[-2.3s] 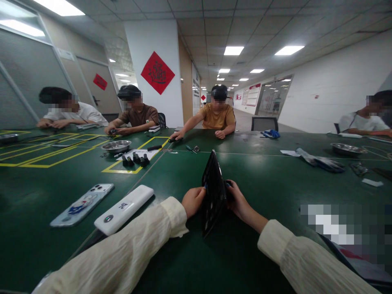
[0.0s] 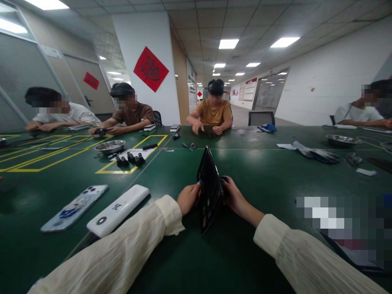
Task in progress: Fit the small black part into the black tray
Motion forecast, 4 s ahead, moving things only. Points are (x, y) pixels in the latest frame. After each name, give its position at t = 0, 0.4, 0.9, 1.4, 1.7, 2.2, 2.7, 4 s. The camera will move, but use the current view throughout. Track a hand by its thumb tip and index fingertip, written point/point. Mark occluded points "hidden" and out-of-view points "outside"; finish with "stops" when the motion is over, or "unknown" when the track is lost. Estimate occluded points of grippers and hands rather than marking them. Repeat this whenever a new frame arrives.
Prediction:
right hand: (222, 181)/(221, 179) (222, 181)/(220, 179) (221, 181)/(220, 179) (222, 181)/(220, 179) (222, 181)/(220, 179) (221, 181)/(220, 179) (221, 180)/(220, 179) (219, 189)/(221, 179)

